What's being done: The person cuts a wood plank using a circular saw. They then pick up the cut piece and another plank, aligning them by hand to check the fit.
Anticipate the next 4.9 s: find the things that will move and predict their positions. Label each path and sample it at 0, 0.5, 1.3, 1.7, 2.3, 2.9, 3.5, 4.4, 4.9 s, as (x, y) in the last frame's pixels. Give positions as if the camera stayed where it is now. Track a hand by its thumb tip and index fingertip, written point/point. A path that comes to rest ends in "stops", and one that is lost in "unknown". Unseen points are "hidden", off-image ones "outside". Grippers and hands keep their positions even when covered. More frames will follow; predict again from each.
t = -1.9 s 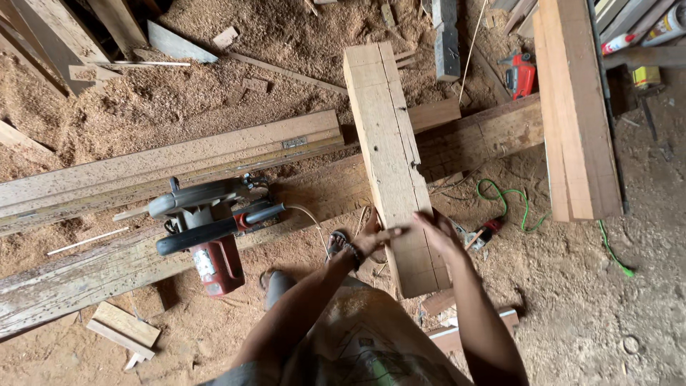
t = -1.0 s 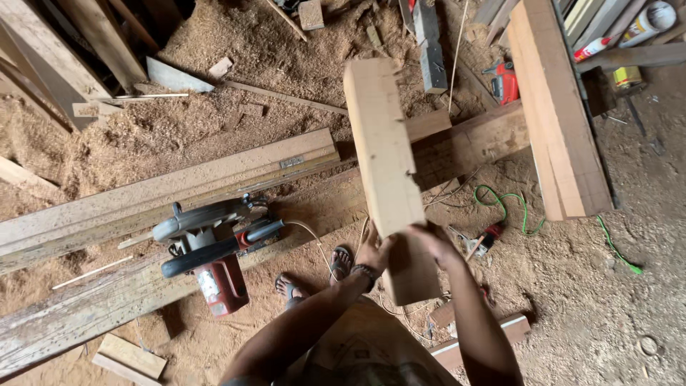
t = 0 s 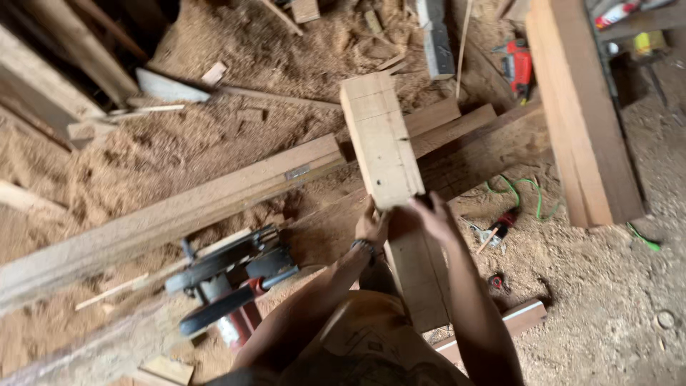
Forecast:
pale marked wooden beam: (397, 198) (459, 168) (508, 149) (511, 147) (519, 145) (514, 142) (516, 135) stops
reddish-brown wooden beam: (584, 109) (584, 109) (587, 98) (584, 101) (582, 96) stops
red and grey circular saw: (227, 287) (227, 287) (227, 287) (227, 287) (227, 287) (227, 287) (227, 287) (244, 277) (319, 221)
wood and metal saw guide fence: (189, 257) (189, 257) (189, 257) (189, 257) (189, 257) (189, 257) (189, 257) (198, 253) (268, 201)
left hand: (394, 211)/(372, 199) (470, 196)/(454, 198) (511, 169)/(478, 162) (516, 168)/(483, 161) (529, 167)/(499, 164) (407, 212)/(394, 208) (318, 313)/(315, 311) (233, 341)/(227, 332) (280, 242)/(282, 242)
right hand: (406, 201)/(428, 195) (484, 184)/(491, 184) (567, 160)/(619, 133) (570, 155)/(618, 132) (544, 167)/(591, 129) (529, 182)/(553, 139) (393, 224)/(388, 205) (251, 300)/(260, 289) (316, 254)/(325, 247)

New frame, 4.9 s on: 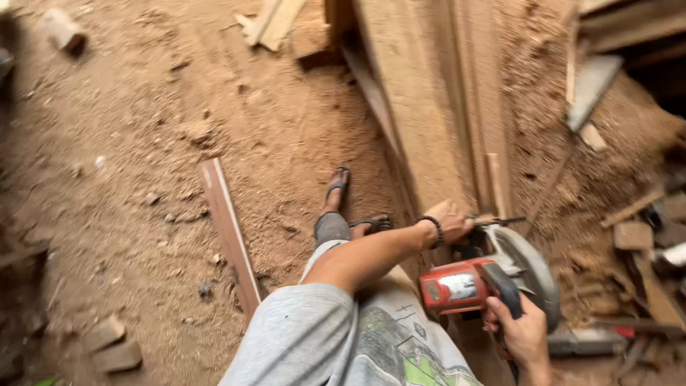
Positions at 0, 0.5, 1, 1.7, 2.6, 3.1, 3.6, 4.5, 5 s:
red and grey circular saw: (495, 281) (481, 329) (484, 327) (490, 319) (491, 323) (489, 323) (493, 332) (510, 371) outside
wood and metal saw guide fence: (499, 212) (498, 267) (499, 265) (506, 259) (509, 263) (504, 263) (510, 267) (641, 194) (461, 245)
left hand: (466, 226)/(461, 225) (444, 278)/(442, 274) (449, 282)/(446, 270) (462, 273)/(449, 262) (469, 275)/(445, 268) (469, 272)/(450, 266) (497, 268)/(483, 259) (667, 248)/(667, 243) (483, 264)/(474, 267)
right hand: (492, 296)/(495, 305) (484, 354)/(488, 343) (499, 361)/(518, 355) (519, 367)/(538, 357) (533, 380)/(538, 364) (513, 373)/(512, 361) (487, 381)/(488, 376) outside outside

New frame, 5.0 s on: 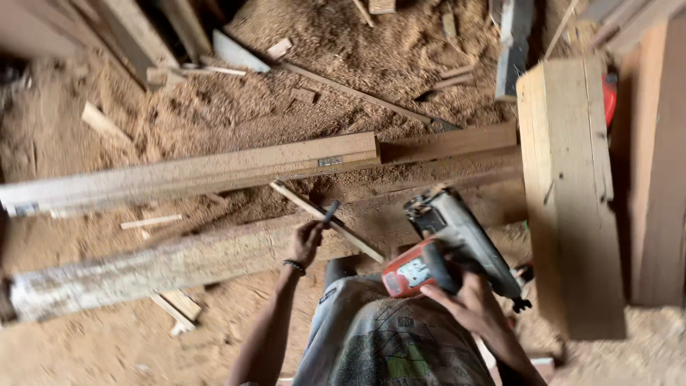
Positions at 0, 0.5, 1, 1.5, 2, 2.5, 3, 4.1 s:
red and grey circular saw: (450, 255) (432, 381) outside outside (454, 323) (382, 230) stops
wood and metal saw guide fence: (327, 219) (401, 260) (446, 330) (536, 349) (462, 324) stops
left hand: (321, 224)/(329, 227) (387, 263)/(396, 262) (442, 333)/(443, 330) (493, 366)/(487, 350) (443, 299)/(440, 286) (345, 240)/(336, 183) (323, 179)/(333, 167) (338, 155)/(335, 164)
right hand: (426, 290)/(437, 271) (413, 385)/outside outside outside (393, 380)/(406, 343) (327, 281)/(351, 269) (454, 262)/(450, 256) (458, 240)/(460, 242)

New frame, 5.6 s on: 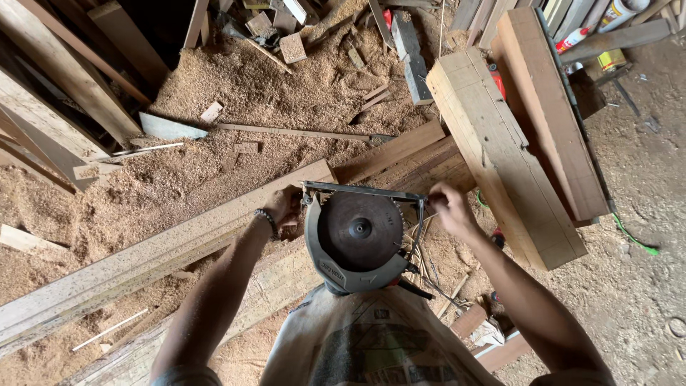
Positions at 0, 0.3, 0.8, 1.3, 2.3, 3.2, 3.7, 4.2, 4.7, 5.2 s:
left hand: (298, 188)/(296, 198) (305, 169)/(303, 190) (308, 173)/(306, 167) (305, 197)/(304, 192) (307, 181)/(309, 180) (300, 189)/(305, 198) (301, 192)/(300, 195) (294, 195)/(300, 187) (298, 191)/(302, 207) (289, 199)/(292, 192)
right hand: (434, 200)/(428, 196) (428, 184)/(423, 181) (416, 188)/(409, 169) (433, 208)/(428, 204) (410, 187)/(408, 167) (416, 185)/(409, 169) (430, 204)/(425, 200) (427, 204)/(423, 201) (427, 191)/(422, 191) (417, 167)/(416, 165)

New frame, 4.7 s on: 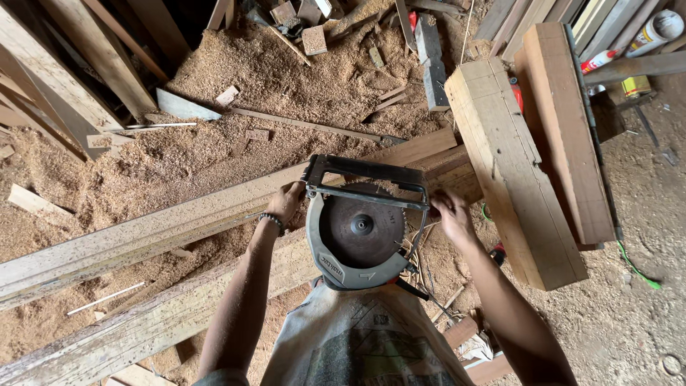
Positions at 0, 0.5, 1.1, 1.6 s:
left hand: (304, 183)/(306, 199) (294, 190)/(298, 183) (313, 199)/(315, 197) (312, 199)/(321, 198)
right hand: (433, 197)/(428, 196) (426, 171)/(425, 169) (362, 148)/(372, 156) (363, 148)/(369, 156)

